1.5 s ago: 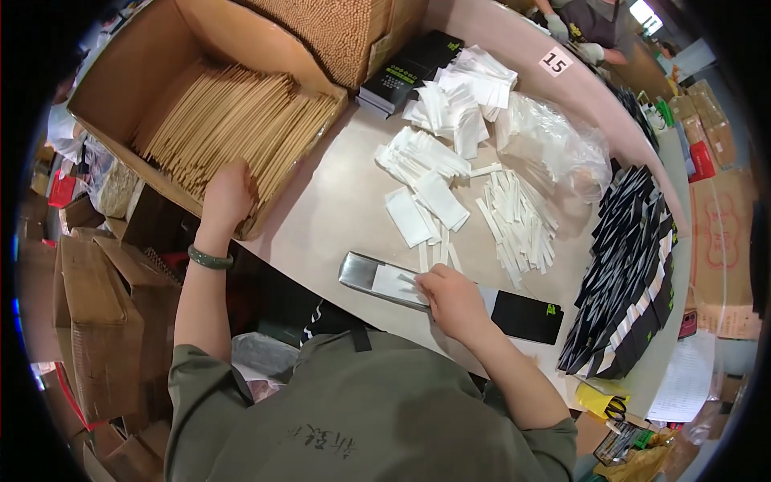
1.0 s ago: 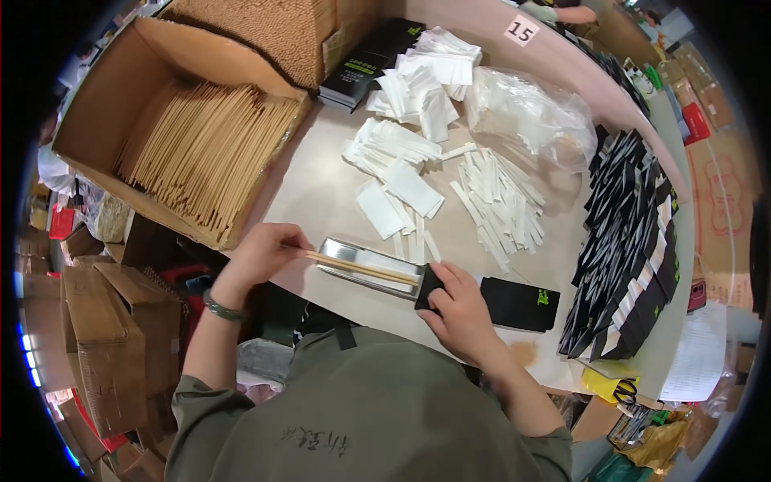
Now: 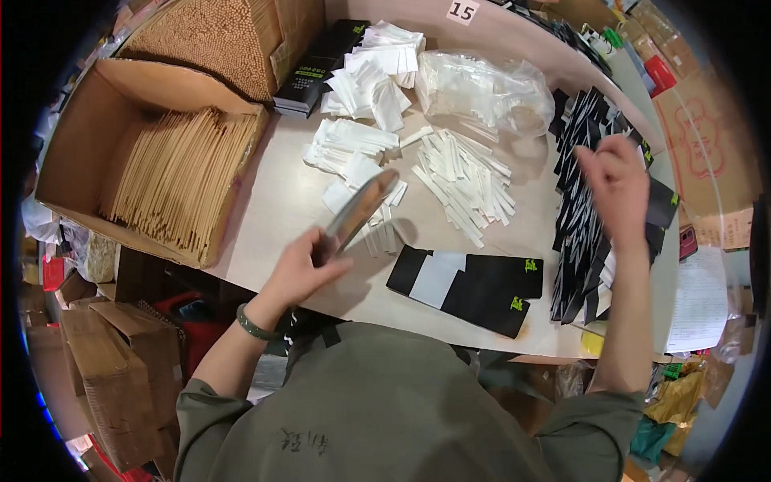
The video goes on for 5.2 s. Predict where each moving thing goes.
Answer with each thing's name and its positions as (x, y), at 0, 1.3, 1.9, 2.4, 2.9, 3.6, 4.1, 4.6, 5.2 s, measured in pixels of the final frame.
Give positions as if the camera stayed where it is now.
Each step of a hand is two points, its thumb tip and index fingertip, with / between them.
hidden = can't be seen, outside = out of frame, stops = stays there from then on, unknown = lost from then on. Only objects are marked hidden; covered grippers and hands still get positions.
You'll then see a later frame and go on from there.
long metal scoop: (347, 224) (331, 292) (331, 274) (331, 274) (331, 274) (329, 261) (367, 299) (350, 278) (343, 280)
black paper sleeve: (458, 292) (452, 290) (460, 285) (460, 285) (460, 286) (463, 295) (544, 336) hidden hidden
black paper sleeve: hidden hidden hidden hidden hidden hidden (454, 295) (480, 290) (459, 285)
pair of wooden chopsticks: hidden hidden hidden (203, 203) (322, 256) hidden hidden hidden hidden
white napkin with wrapped toothpick: hidden hidden hidden (362, 212) (335, 273) hidden hidden hidden hidden
left hand: (343, 272)/(334, 255) (330, 318)/(341, 271) (203, 219)/(198, 219) (224, 239)/(229, 234) (272, 272)/(272, 274) (378, 299)/(376, 257) (368, 331)/(373, 302) (347, 300)/(340, 261) (291, 245)/(285, 216)
right hand: (571, 173)/(580, 181) (380, 286)/(388, 288) (472, 196)/(473, 193) (384, 226)/(388, 227) (366, 291)/(374, 282) (391, 300)/(394, 279) (490, 272)/(502, 247) (410, 285)/(426, 292) (473, 196)/(482, 193)

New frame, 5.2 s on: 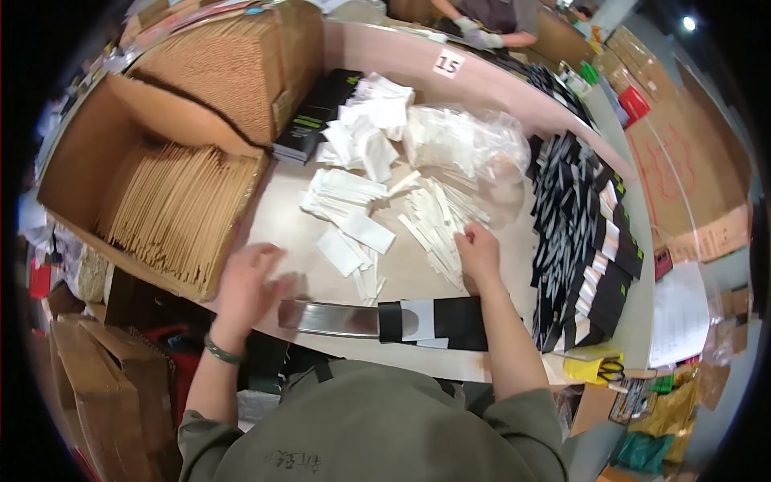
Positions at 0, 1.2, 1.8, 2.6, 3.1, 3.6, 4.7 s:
long metal scoop: (340, 321) (340, 321) (340, 321) (386, 325) (352, 325) (334, 314) (334, 314)
black paper sleeve: (443, 322) (446, 322) (441, 336) (563, 283) (563, 283) (621, 228) hidden
black paper sleeve: hidden hidden hidden (478, 326) (451, 314) (462, 323) (456, 323)
left hand: (286, 283)/(282, 256) (254, 302)/(261, 299) (372, 333)/(368, 296) (375, 356)/(370, 326) (352, 355)/(365, 305) (419, 349)/(433, 313) (194, 244)/(194, 240)
right hand: (455, 238)/(463, 235) (363, 335)/(371, 322) (378, 338)/(382, 321) (412, 328)/(427, 323) (390, 330)/(400, 327) (580, 234)/(583, 244) (349, 267)/(357, 266)

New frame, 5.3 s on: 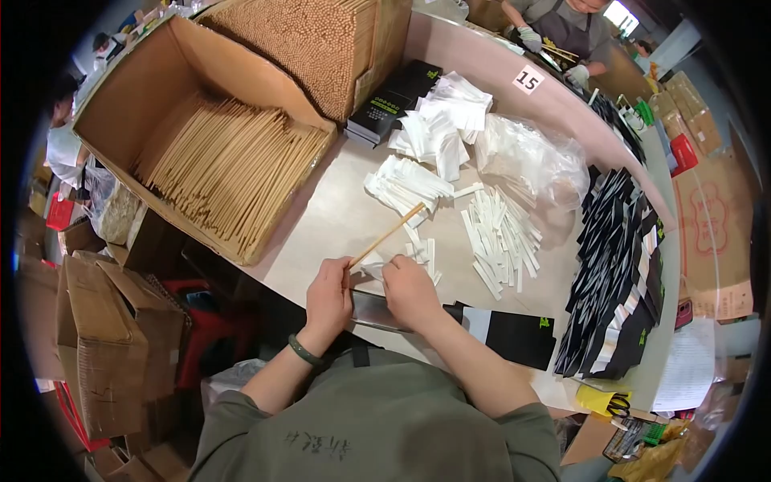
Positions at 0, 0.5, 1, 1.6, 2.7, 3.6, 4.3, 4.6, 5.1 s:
long metal scoop: (381, 311) (381, 311) (381, 311) (400, 282) (401, 310) (397, 288) stops
black paper sleeve: (496, 331) (496, 331) (492, 334) (591, 279) hidden hidden hidden hidden hidden
pair of wooden chopsticks: (385, 236) (373, 250) (415, 300) hidden hidden hidden hidden hidden hidden
white napkin with wrapped toothpick: (373, 268) (389, 312) hidden hidden hidden hidden hidden hidden hidden
white napkin with wrapped toothpick: hidden hidden hidden hidden hidden hidden hidden (412, 256) (395, 290)
bunch of folded white napkins: hidden hidden hidden hidden hidden (444, 161) (404, 242) stops
left hand: (343, 273)/(344, 262) (329, 278)/(334, 271) (398, 297)/(398, 289) (377, 307)/(374, 280) (384, 339)/(404, 289) (435, 159)/(460, 147) (312, 215)/(306, 188) (252, 216)/(246, 219) (275, 238)/(279, 240)
right hand: (385, 281)/(389, 279) (407, 320)/(413, 314) (426, 335)/(442, 324) (525, 277)/(527, 280) (436, 312)/(443, 320) (503, 243)/(502, 250) (450, 268)/(451, 262) (427, 268)/(433, 267) (420, 308)/(421, 302)

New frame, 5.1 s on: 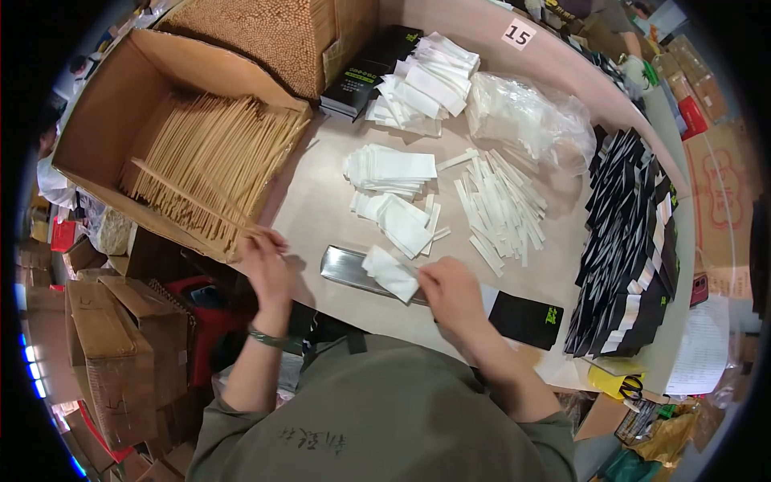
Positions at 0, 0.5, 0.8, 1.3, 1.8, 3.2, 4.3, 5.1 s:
long metal scoop: (376, 274) (376, 274) (376, 274) (376, 274) (376, 274) (402, 294) (374, 288) (374, 288)
black paper sleeve: hidden hidden hidden hidden hidden (515, 314) (496, 319) (490, 315)
pair of wooden chopsticks: (195, 199) (380, 212) (379, 215) (377, 282) (414, 279) hidden hidden hidden
white napkin with wrapped toothpick: (390, 272) (374, 273) (394, 274) (398, 275) hidden hidden hidden hidden
white napkin with wrapped toothpick: hidden hidden hidden hidden hidden hidden (391, 251) (401, 294)
left hand: (261, 230)/(266, 231) (335, 254)/(338, 244) (329, 256)/(333, 249) (315, 274)/(311, 273) (395, 270)/(398, 261) (391, 316)/(395, 272) (237, 201)/(232, 200) (336, 277)/(336, 271)
right hand: (417, 290)/(418, 283) (384, 296)/(388, 291) (428, 294)/(424, 290) (439, 311)/(456, 301) (430, 324)/(446, 310) (449, 300)/(462, 309) (409, 268)/(417, 266) (421, 327)/(437, 317)

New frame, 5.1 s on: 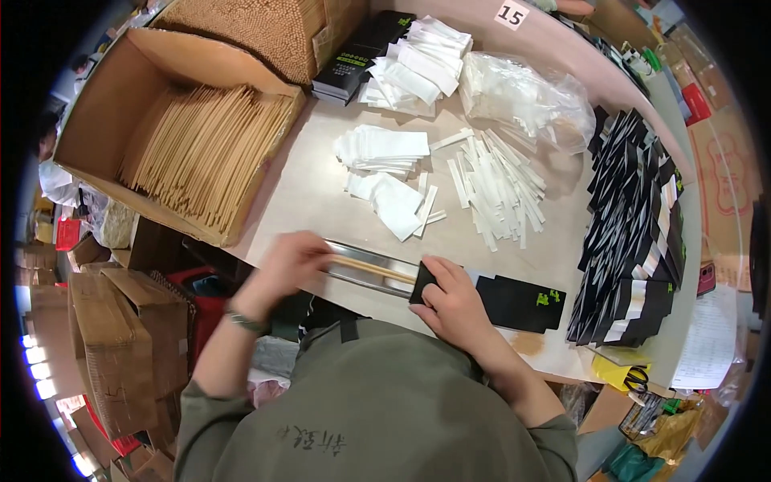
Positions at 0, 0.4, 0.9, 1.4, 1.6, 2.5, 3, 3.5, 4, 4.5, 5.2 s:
long metal scoop: (365, 269) (365, 269) (381, 260) (391, 266) (375, 284) (358, 269) (358, 269) (358, 269) (358, 269) (358, 245) (385, 280)
black paper sleeve: (487, 298) (486, 306) (650, 241) hidden hidden hidden hidden hidden hidden hidden hidden
black paper sleeve: hidden hidden (498, 295) (507, 297) (508, 300) (494, 296) (494, 296) (494, 293) (485, 303) (677, 243) hidden
pair of wooden chopsticks: hidden hidden hidden hidden hidden hidden (183, 126) (371, 270) hidden hidden hidden
white napkin with wrapped toothpick: hidden hidden hidden hidden hidden (400, 212) (384, 272) (396, 273) hidden hidden hidden
left hand: (329, 260)/(329, 254) (413, 289)/(417, 264) (377, 296)/(369, 277) (381, 291)/(378, 250) (367, 314)/(374, 263) (233, 187)/(229, 183) (205, 180)/(209, 177) (327, 264)/(327, 261) (412, 285)/(411, 267) (368, 270)/(356, 251) (378, 304)/(382, 254)
right hand: (416, 310)/(432, 299) (417, 300)/(428, 285) (609, 203)/(615, 208) (440, 288)/(460, 296) (443, 281)/(455, 290) (424, 224)/(427, 217) (408, 286)/(409, 280) (425, 307)/(440, 295) (410, 297)/(416, 271) (611, 216)/(613, 209) (445, 281)/(453, 286)

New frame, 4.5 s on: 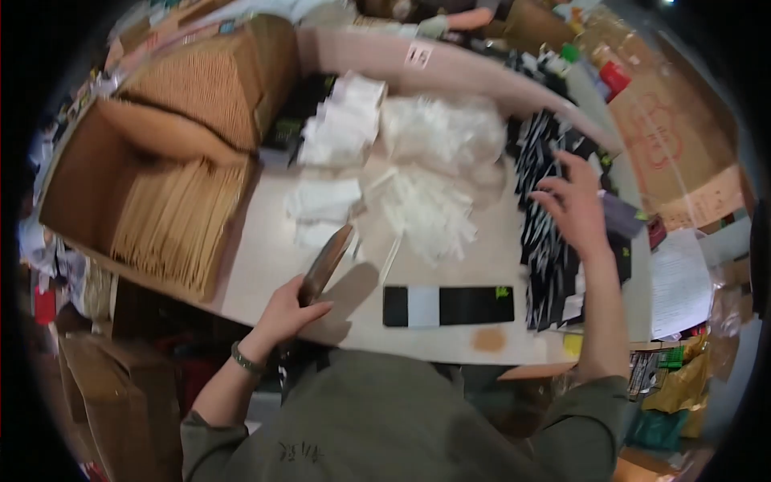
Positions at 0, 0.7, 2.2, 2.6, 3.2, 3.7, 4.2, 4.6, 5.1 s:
long metal scoop: (313, 283) (341, 310) (320, 309) (320, 309) (320, 309) (321, 296) (361, 322) (333, 303) (333, 307)
black paper sleeve: (448, 305) (455, 308) (439, 309) (439, 309) (434, 311) (434, 315) (489, 336) hidden hidden
black paper sleeve: hidden hidden hidden hidden hidden hidden (432, 311) (452, 304) (434, 307)
pair of wooden chopsticks: hidden hidden hidden (205, 250) (341, 305) hidden hidden hidden hidden
white napkin with wrapped toothpick: hidden hidden (337, 244) (335, 312) hidden hidden hidden hidden hidden
left hand: (328, 309)/(315, 295) (343, 338)/(337, 294) (205, 255)/(202, 254) (229, 281)/(227, 272) (308, 311)/(309, 306) (352, 323)/(344, 283) (368, 347)/(363, 322) (338, 325)/(326, 291) (340, 332)/(349, 288)
right hand: (529, 211)/(529, 204) (398, 308)/(407, 311) (358, 249)/(362, 248) (362, 312)/(363, 310) (376, 338)/(385, 320) (375, 329)/(371, 309) (443, 327)/(450, 304) (392, 316)/(407, 316) (397, 268)/(404, 266)

